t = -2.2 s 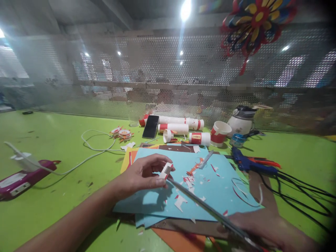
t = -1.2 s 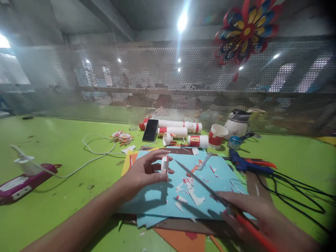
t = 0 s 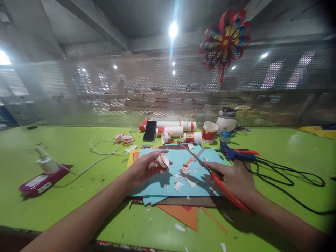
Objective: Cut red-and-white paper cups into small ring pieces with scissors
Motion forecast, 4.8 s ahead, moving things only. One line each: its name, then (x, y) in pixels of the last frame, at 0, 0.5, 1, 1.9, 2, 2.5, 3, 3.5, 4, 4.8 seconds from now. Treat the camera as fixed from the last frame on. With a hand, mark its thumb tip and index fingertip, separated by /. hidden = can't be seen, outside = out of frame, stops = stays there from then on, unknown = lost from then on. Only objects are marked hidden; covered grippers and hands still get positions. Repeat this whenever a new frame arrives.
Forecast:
large red-handled scissors: (213, 174) (210, 178) (209, 180) (209, 174) (210, 174) (212, 178) (213, 180) (209, 180) (210, 179) (207, 184)
left hand: (161, 152)/(168, 152) (164, 156)/(171, 156) (163, 156)/(169, 154) (162, 154)/(168, 151) (163, 153)/(168, 151) (162, 161)/(169, 149) (163, 155)/(168, 148) (165, 163)/(167, 146) stops
right hand: (208, 173)/(201, 169) (204, 176)/(197, 171) (203, 181)/(196, 176) (205, 173)/(201, 166) (205, 174)/(200, 166) (205, 175)/(200, 169) (206, 179)/(200, 172) (202, 182)/(197, 174) (204, 180)/(199, 174) (203, 187)/(196, 179)

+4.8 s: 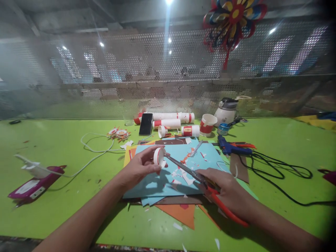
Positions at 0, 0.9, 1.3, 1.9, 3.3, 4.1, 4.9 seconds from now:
red-and-white paper cup bottom: (159, 157) (160, 159) (161, 160) (161, 162) (161, 163) stops
large red-handled scissors: (205, 184) (203, 191) (204, 191) (204, 191) (213, 191) stops
left hand: (162, 168)/(164, 148) (162, 171)/(165, 149) (162, 172)/(166, 150) (163, 172)/(168, 154) (161, 173)/(168, 153) (163, 175)/(169, 155) (163, 176)/(169, 157)
right hand: (200, 187)/(194, 179) (200, 196)/(191, 188) (201, 196)/(191, 186) (207, 195)/(195, 185) (207, 197)/(206, 205) (206, 200)/(204, 205) (208, 199)/(204, 207)

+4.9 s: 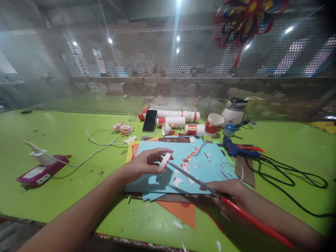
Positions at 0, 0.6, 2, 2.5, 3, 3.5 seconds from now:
red-and-white paper cup bottom: (165, 161) (165, 159) (165, 151) (165, 154) stops
large red-handled scissors: (217, 194) (217, 192) hidden (209, 191) stops
left hand: (166, 172)/(172, 153) (164, 169)/(172, 152) (170, 160)/(168, 142) (172, 164)/(169, 146) (173, 166)/(168, 149) (172, 165)/(168, 149)
right hand: (212, 199)/(207, 206) (210, 202)/(210, 214) unknown

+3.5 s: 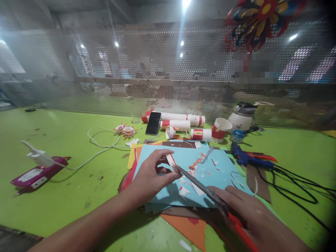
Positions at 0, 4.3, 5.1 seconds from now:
large red-handled scissors: (222, 204) (232, 212) (232, 214)
left hand: (179, 174)/(174, 155) (173, 178)/(179, 158) (175, 178)/(179, 160)
right hand: (222, 214)/(205, 193) (231, 228)/(210, 211) (227, 224)/(222, 237)

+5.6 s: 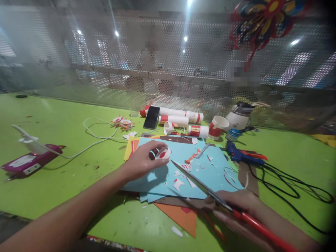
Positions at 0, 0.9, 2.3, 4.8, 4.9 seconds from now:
red-and-white paper cup bottom: (163, 154) (168, 151) (157, 143) (169, 163) (166, 166)
large red-handled scissors: (222, 203) (220, 187) (211, 182) hidden (222, 180)
left hand: (170, 161)/(169, 152) (171, 161)/(172, 142) (151, 134)/(165, 136) (165, 154)/(178, 154) (165, 152)/(178, 161)
right hand: (218, 214)/(223, 229) (217, 193)/(204, 185) (211, 192)/(200, 185) unknown

